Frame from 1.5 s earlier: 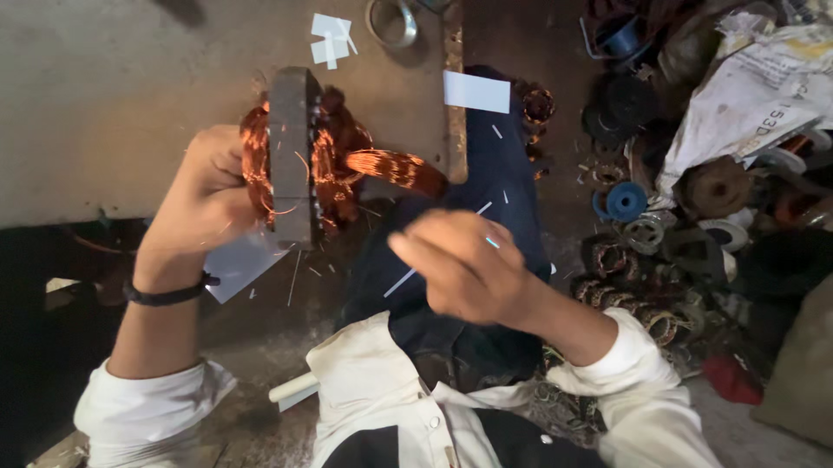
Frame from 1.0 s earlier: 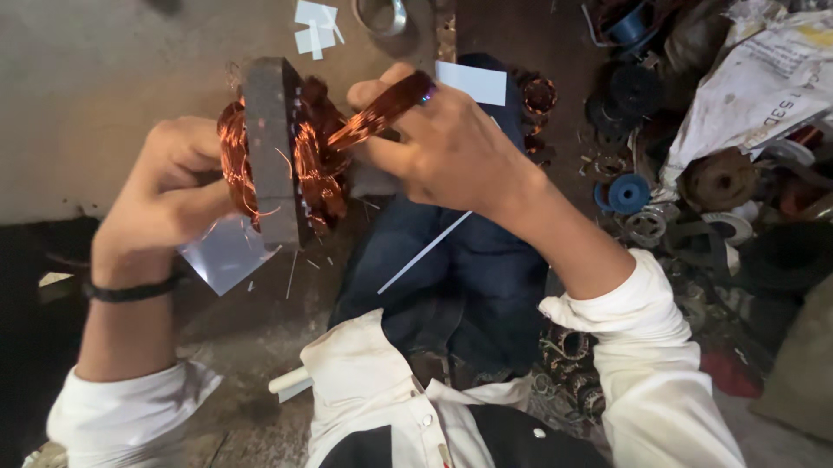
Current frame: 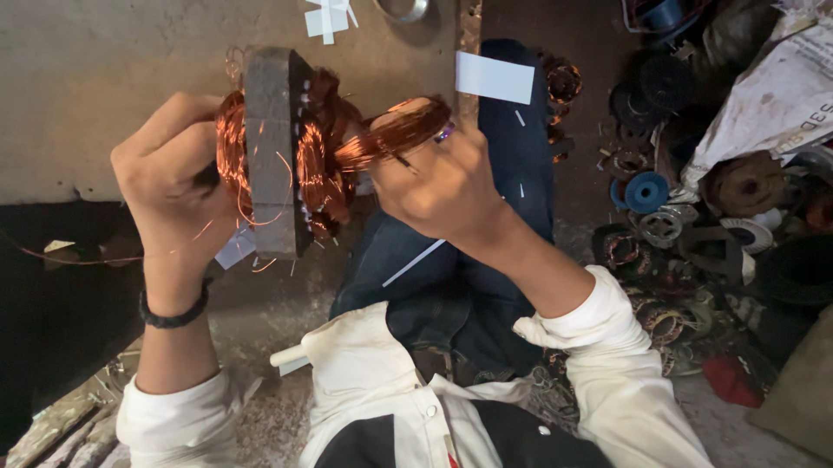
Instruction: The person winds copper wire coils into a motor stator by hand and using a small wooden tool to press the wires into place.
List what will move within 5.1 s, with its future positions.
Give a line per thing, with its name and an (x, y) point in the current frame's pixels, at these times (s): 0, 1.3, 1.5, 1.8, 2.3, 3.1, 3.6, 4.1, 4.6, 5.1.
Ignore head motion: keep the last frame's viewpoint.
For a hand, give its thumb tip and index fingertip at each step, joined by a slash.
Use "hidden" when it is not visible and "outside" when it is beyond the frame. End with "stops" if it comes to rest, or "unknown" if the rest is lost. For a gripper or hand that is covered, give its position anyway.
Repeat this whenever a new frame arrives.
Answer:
motor stator with copper coils: (276, 153) (263, 158) (262, 162) (266, 163) (264, 158) (269, 154) (273, 145) (290, 164) (297, 163) (274, 154)
small white insulation paper piece: (328, 0) (328, 0) (328, 0) (328, 0) (328, 0) (328, 0) (328, 0) (328, 0) (378, 50) (438, 130)
short narrow white paper strip: (327, 26) (327, 26) (327, 26) (327, 26) (327, 26) (327, 26) (327, 26) (327, 26) (367, 67) (405, 162)
left hand: (252, 139)/(240, 136) (246, 155)/(239, 144) (219, 155)/(223, 153) (248, 181)/(246, 158) (255, 185)/(239, 153) (261, 168)/(253, 150) (244, 165)/(251, 149) (239, 181)/(231, 169) (237, 170)/(226, 172) (233, 168)/(237, 145)
right hand: (376, 156)/(375, 146) (355, 170)/(353, 155) (357, 172)/(349, 157) (355, 171)/(361, 158) (352, 175)/(362, 159) (363, 176)/(370, 164) (360, 148)/(357, 109) (495, 85)/(489, 57) (425, 85)/(399, 55) (413, 200)/(418, 153)

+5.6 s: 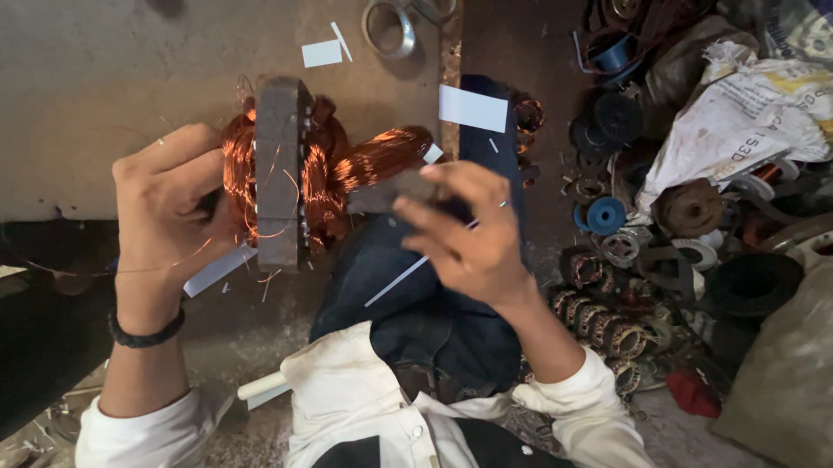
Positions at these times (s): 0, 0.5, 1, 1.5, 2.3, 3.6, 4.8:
motor stator with copper coils: (280, 173) (283, 172) (283, 169) (276, 174) (281, 173) (310, 166) (263, 133)
small white insulation paper piece: (432, 153) (390, 206) (393, 210) hidden hidden hidden hidden
left hand: (246, 183)/(246, 168) (239, 184)/(240, 168) (239, 184)/(250, 162) (235, 189)/(245, 162) (242, 182)/(233, 175) (247, 195)/(278, 175) (209, 170)/(219, 126)
right hand: (394, 236)/(393, 199) (398, 224)/(399, 205) (420, 218)/(400, 193) (352, 198)/(370, 199) (355, 185)/(383, 185) (330, 208)/(322, 204) (353, 192)/(350, 178)

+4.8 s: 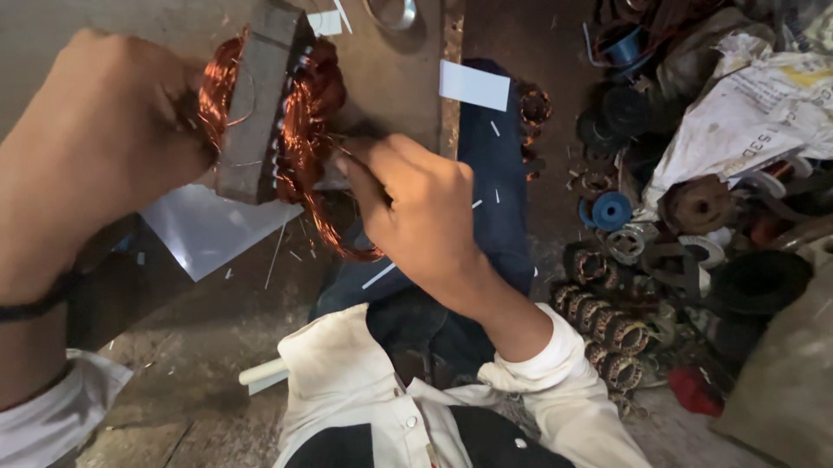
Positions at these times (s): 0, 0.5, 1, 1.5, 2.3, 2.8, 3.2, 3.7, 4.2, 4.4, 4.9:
motor stator with copper coils: (263, 104) (257, 110) (247, 115) (260, 122) (257, 112) (275, 107) stops
left hand: (209, 142)/(221, 97) (218, 152)/(217, 116) (232, 160)/(230, 114) (233, 156)/(246, 95) (237, 160)/(238, 123) (217, 153)/(215, 113) (224, 148)/(225, 120) (226, 150)/(225, 106) (224, 151)/(228, 110) (222, 148)/(233, 108) (237, 150)/(252, 113)
right hand: (352, 165)/(349, 151) (325, 157)/(317, 133) (327, 162)/(322, 141) (328, 158)/(330, 146) (332, 152)/(325, 133) (335, 179)/(337, 156) (319, 182)/(314, 167) (330, 193)/(338, 177) (359, 152)/(362, 137) (343, 156)/(351, 133) (340, 141)/(367, 127)

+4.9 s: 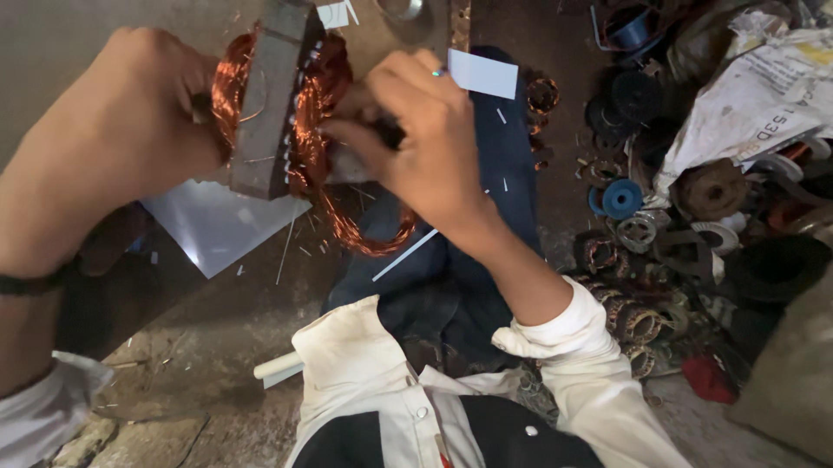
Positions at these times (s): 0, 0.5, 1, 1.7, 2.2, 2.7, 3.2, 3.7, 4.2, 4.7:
motor stator with copper coils: (275, 100) (246, 87) (252, 106) (270, 112) (270, 118) (269, 109) (278, 113) (280, 120) (269, 101) (268, 108)
left hand: (233, 144)/(248, 107) (255, 123)/(251, 109) (248, 84)/(208, 47) (280, 116)/(263, 80) (289, 102)/(275, 88) (272, 104)/(263, 85) (288, 98)/(267, 93) (290, 101)/(273, 97) (277, 95)/(261, 78) (284, 98)/(243, 118)
right hand: (335, 133)/(362, 118) (265, 202)/(279, 162) (390, 124)/(409, 83) (404, 49)/(366, 32) outside/(372, 86) (411, 42)/(422, 63) (374, 126)/(376, 104) (411, 159)/(404, 108) (459, 77)/(438, 57) (434, 108)/(433, 72)

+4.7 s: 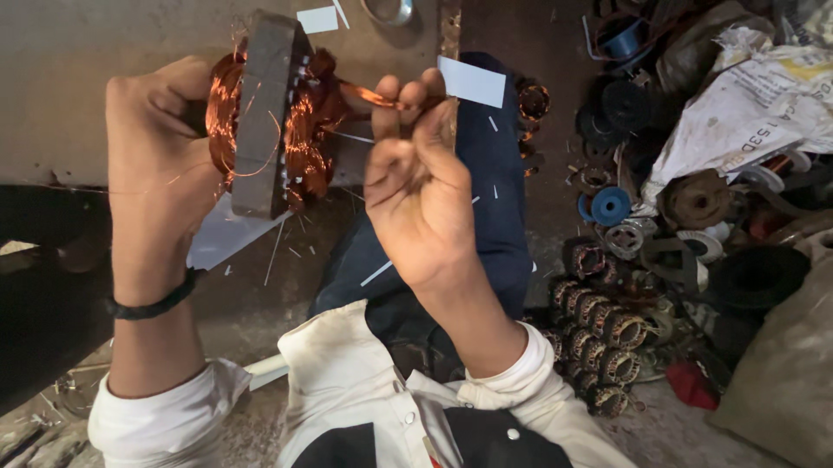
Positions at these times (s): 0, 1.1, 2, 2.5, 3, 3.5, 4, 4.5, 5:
motor stator with copper coils: (265, 116) (274, 119) (248, 153) (233, 154) (232, 159) (243, 159) (253, 170) (260, 156) (296, 157)
left hand: (281, 106)/(239, 127) (271, 151)/(275, 133) (194, 141)/(185, 135) (213, 151)/(218, 133) (229, 147)/(220, 134) (207, 192)/(208, 155) (228, 178)/(232, 154) (214, 191)/(203, 158) (237, 172)/(237, 151)
right hand: (435, 115)/(435, 80) (344, 173)/(342, 158) (324, 149)/(319, 136) (323, 166)/(313, 142) (320, 169)/(320, 148) (314, 173)/(315, 146) (324, 170)/(322, 156) (331, 172)/(328, 153) (351, 171)/(351, 166)

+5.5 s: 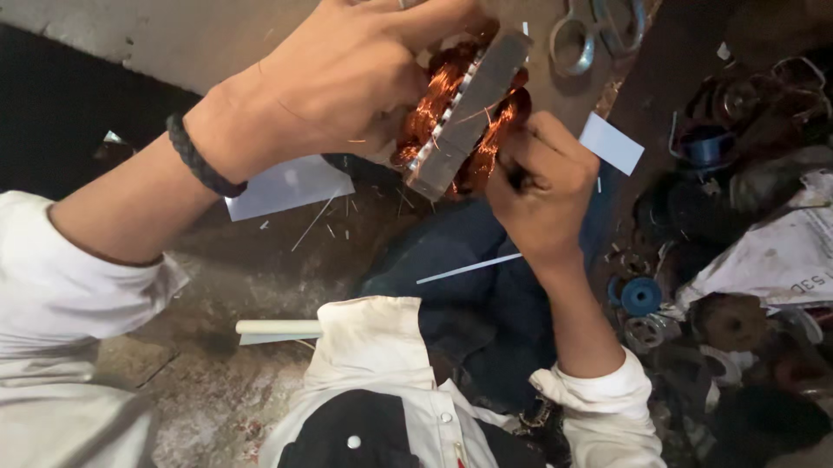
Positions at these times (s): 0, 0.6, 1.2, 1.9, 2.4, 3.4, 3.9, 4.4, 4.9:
motor stator with copper coils: (469, 117) (491, 113) (439, 105) (413, 111) (430, 93) (449, 91) (454, 86) (453, 89) (449, 92)
small white insulation paper piece: (509, 37) (509, 37) (509, 37) (509, 37) (536, 146) (526, 173) (489, 114) hidden hidden
left hand: (417, 148)/(424, 103) (421, 108)/(436, 98) (382, 144)/(413, 89) (356, 137)/(368, 125) (437, 176)/(446, 116) (422, 166)/(446, 97) (422, 167)/(451, 87) (411, 170)/(444, 89) (409, 165)/(436, 87)
right hand: (503, 161)/(510, 159) (498, 165)/(517, 160) (472, 141)/(487, 124) (533, 147)/(535, 132) (512, 189)/(532, 144) (535, 185)/(548, 157) (488, 130)/(502, 114) (489, 128)/(504, 120) (485, 128)/(502, 122)

